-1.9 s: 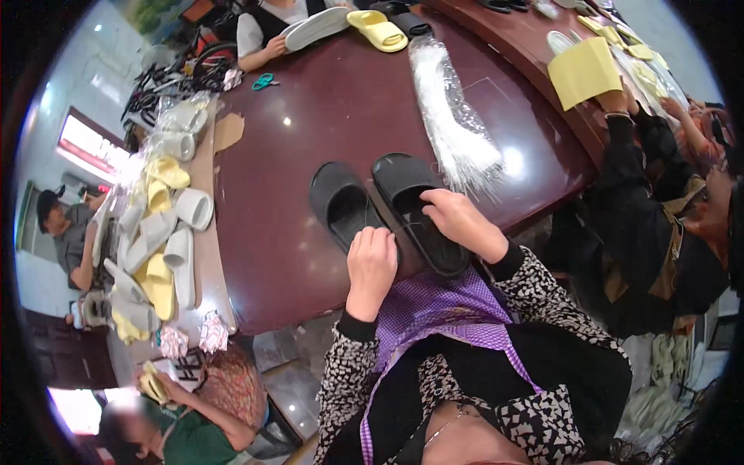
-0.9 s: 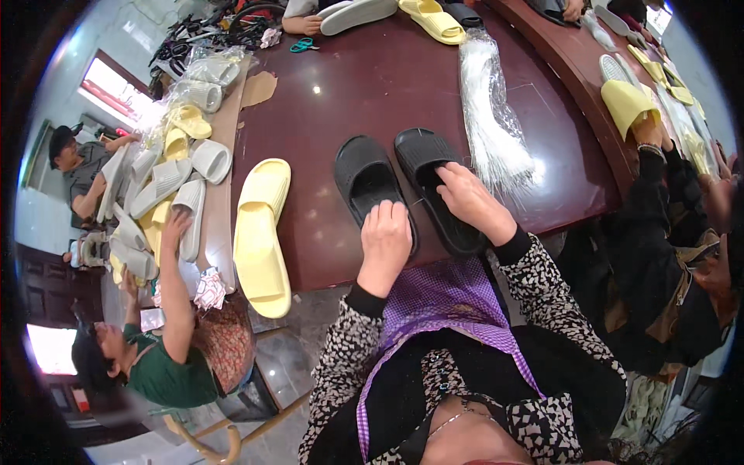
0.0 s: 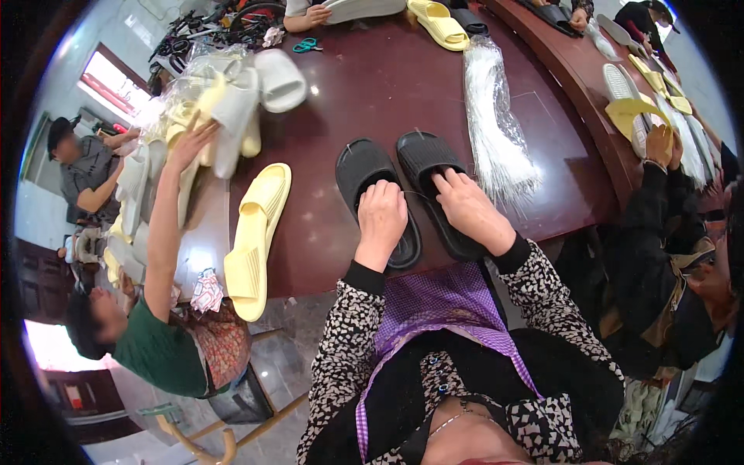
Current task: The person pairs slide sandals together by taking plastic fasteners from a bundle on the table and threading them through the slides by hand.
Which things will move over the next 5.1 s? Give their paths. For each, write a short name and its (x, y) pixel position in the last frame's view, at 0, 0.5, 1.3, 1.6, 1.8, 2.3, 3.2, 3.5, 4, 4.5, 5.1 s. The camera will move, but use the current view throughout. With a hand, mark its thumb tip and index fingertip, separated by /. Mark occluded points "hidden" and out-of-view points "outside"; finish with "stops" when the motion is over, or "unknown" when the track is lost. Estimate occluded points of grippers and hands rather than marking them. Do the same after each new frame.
thin clear plastic fastener: (417, 194) (415, 192) (421, 139) (385, 151) (383, 157) (411, 169) (397, 136) (402, 141) stops
left hand: (398, 192)/(396, 194) (397, 192)/(394, 192) (403, 192)/(400, 192) (402, 193)/(399, 192) (402, 194)/(398, 191) (400, 187)/(395, 177) (398, 135)/(395, 137) (398, 138)/(400, 140) stops
right hand: (443, 198)/(440, 180) (452, 144)/(453, 140) (419, 111)/(429, 114) (362, 116)/(362, 121) (361, 135)/(358, 134) (397, 116)/(400, 115) (410, 131)/(408, 128) (420, 131)/(415, 124) (418, 140)/(415, 136) (413, 144)/(414, 142) (413, 144)/(414, 142)

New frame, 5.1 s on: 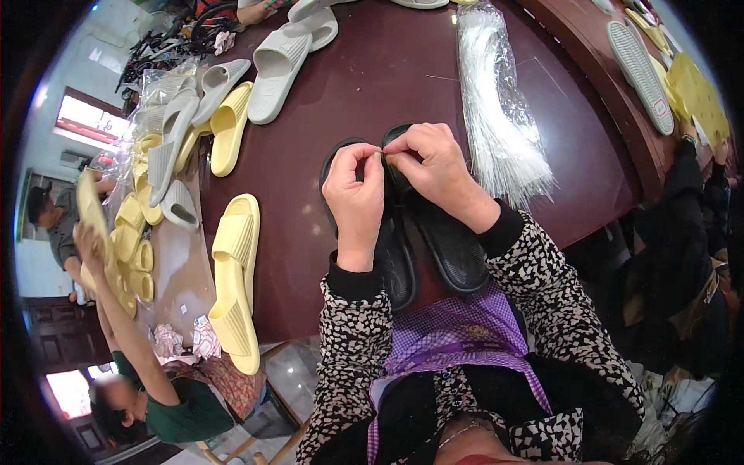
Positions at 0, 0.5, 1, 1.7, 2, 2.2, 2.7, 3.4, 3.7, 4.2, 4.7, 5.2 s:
black slide sandal: (385, 230) (385, 230) (385, 230) (385, 230) (385, 230) (385, 230) (368, 225) (561, 64) (554, 50) (537, 19) stops
black slide sandal: (438, 221) (438, 221) (438, 221) (438, 221) (438, 221) (435, 216) (413, 224) (594, 45) (586, 49) (435, 137) stops
yellow slide sandal: (234, 314) (234, 314) (234, 314) (234, 314) (234, 314) (234, 314) (234, 314) (243, 288) (251, 290) (305, 251) (337, 273) (440, 224)
yellow slide sandal: (237, 236) (237, 236) (237, 236) (237, 236) (237, 236) (237, 236) (237, 236) (237, 236) (237, 236) (237, 236) (237, 236) (272, 246)
left hand: (374, 156)/(373, 154) (375, 157)/(373, 152) (375, 155)/(377, 152) (387, 158)/(388, 156) (332, 169)/(329, 156) (311, 224)/(300, 212) (242, 365)/(227, 362) (235, 348)/(220, 347) (244, 345)/(235, 339) (323, 324)/(310, 302) (288, 312)/(284, 299) (261, 246)/(240, 240)
right hand: (394, 155)/(395, 153) (392, 156)/(394, 153) (395, 155)/(394, 149) (400, 156)/(399, 150) (412, 135)/(409, 129) (421, 137)/(419, 129) (390, 196)/(384, 165) (594, 28)/(590, 9) (555, 37)/(551, 19) (340, 273)/(324, 239) (392, 279)/(373, 242) (480, 174)/(461, 150)

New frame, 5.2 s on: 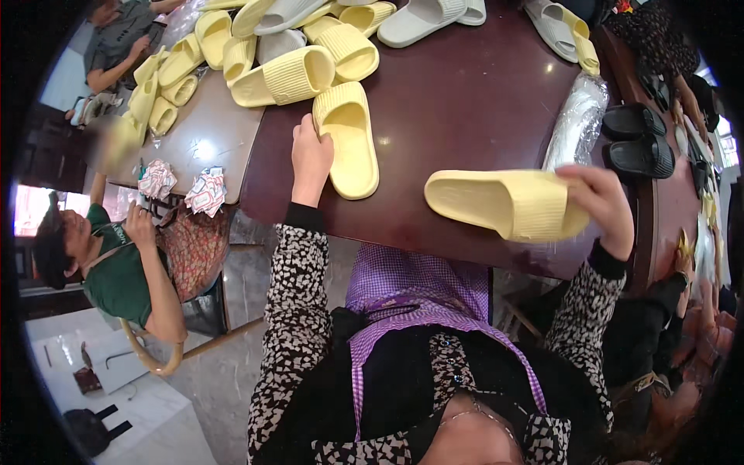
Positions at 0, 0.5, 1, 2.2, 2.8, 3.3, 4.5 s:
yellow slide sandal: (509, 203) (511, 152) stops
yellow slide sandal: (346, 139) (427, 157) (483, 153) (459, 160) stops
thin clear plastic fastener: hidden hidden hidden hidden (486, 225) (497, 246) (515, 104)
left hand: (331, 134)/(312, 118) (386, 158)/(380, 137) (452, 194)/(458, 173) (236, 221)/(238, 209) (448, 241)/(452, 238) (457, 248)/(461, 244) (470, 161)/(470, 160)
right hand: (567, 184)/(560, 163) (581, 168)/(589, 159) (545, 224)/(550, 221) (557, 193)/(567, 176) (508, 214)/(506, 214) (515, 187)/(520, 184) (522, 101)/(526, 105)

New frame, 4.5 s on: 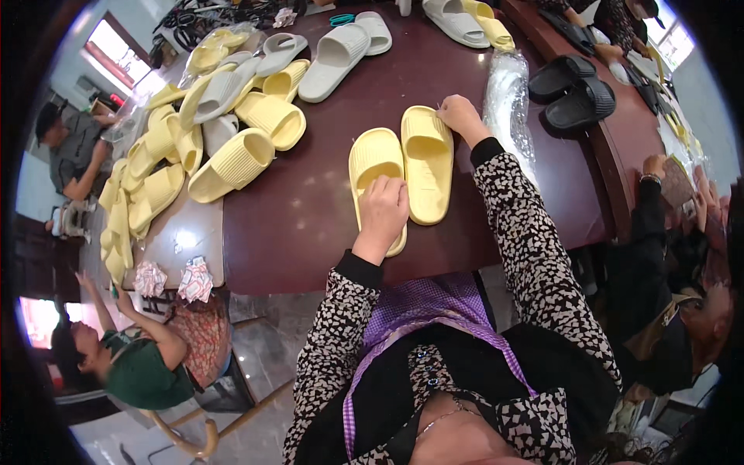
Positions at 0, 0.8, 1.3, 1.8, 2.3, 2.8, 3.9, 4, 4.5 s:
thin clear plastic fastener: (428, 116) (348, 141) (357, 117) (364, 126) (372, 137) (380, 149) (378, 153) (378, 153) (374, 158)
left hand: (401, 188)/(400, 187) (388, 190)/(390, 183) (385, 182)/(387, 172) (379, 145)/(383, 130) (376, 145)/(380, 142) (368, 148)/(372, 146) (371, 153)/(374, 152) stops
right hand: (436, 109)/(443, 111) (351, 135)/(351, 135) (363, 119)/(364, 119) (390, 142)/(387, 133) (398, 144)/(396, 140) (390, 154)/(390, 149) (387, 154)/(385, 152) stops

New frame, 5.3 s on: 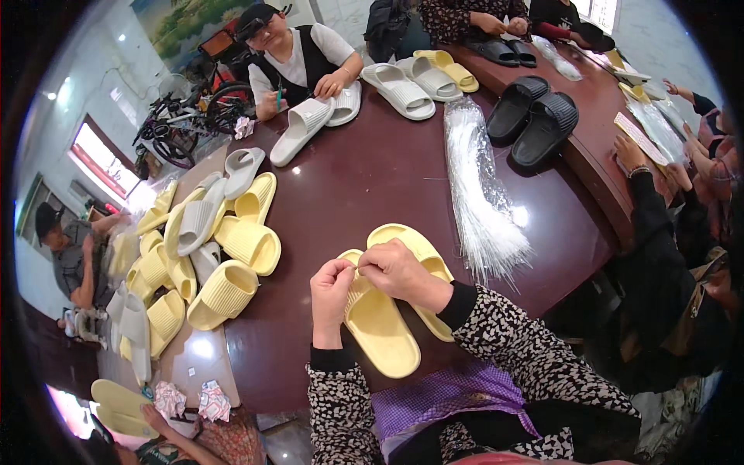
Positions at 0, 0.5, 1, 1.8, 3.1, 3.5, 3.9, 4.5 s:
yellow slide sandal: (418, 277) (418, 277) (418, 277) (411, 278) (587, 126) stops
yellow slide sandal: (377, 316) (377, 316) (377, 316) (372, 312) (541, 101) stops
thin clear plastic fastener: (356, 269) (356, 271) (356, 267) (334, 247) hidden hidden hidden hidden
left hand: (349, 267)/(352, 265) (353, 272)/(356, 271) (351, 268)/(353, 266) (313, 254)/(314, 249) (290, 262)/(287, 258) (296, 264)/(289, 260) (299, 265)/(292, 260) (310, 260)/(304, 253)
right hand: (365, 267)/(368, 267) (364, 271)/(366, 271) (365, 268)/(365, 268) (390, 289)/(403, 277) (492, 182)/(483, 166) (437, 285)/(432, 275) (491, 267)/(494, 254) (504, 255)/(501, 246)

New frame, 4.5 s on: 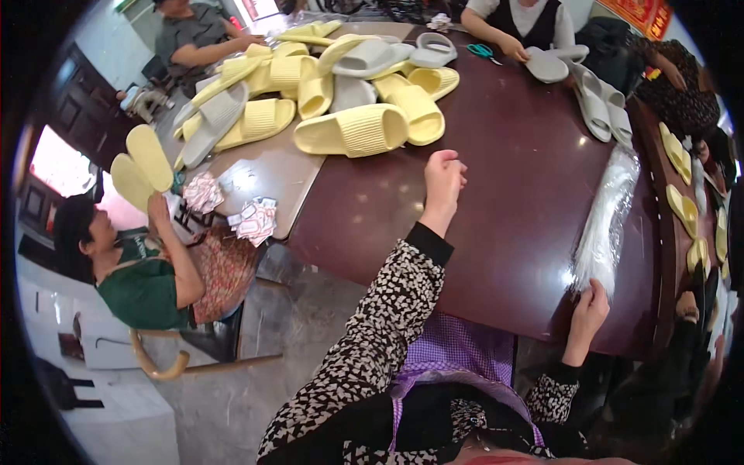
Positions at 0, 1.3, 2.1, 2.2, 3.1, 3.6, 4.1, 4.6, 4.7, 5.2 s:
thin clear plastic fastener: hidden (552, 282) (390, 273) (393, 277) (436, 270) (497, 247) (547, 226) (529, 216) (522, 222) (525, 245)
left hand: (458, 162)/(455, 154) (533, 294)/(538, 292) (386, 270)/(389, 269) (382, 273)/(386, 271) (439, 280)/(444, 274) (387, 251)/(388, 247) (352, 241)/(348, 228) (471, 283)/(473, 262) (488, 285)/(492, 270) (485, 309)/(490, 308)
right hand: (590, 287)/(593, 279) (563, 319)/(571, 306) (587, 251)/(594, 233) (587, 250)/(593, 235) (497, 286)/(490, 265) (519, 255)/(515, 253) (550, 222)/(544, 226) (525, 230)/(519, 231) (518, 235)/(511, 235) (544, 221)/(536, 223)

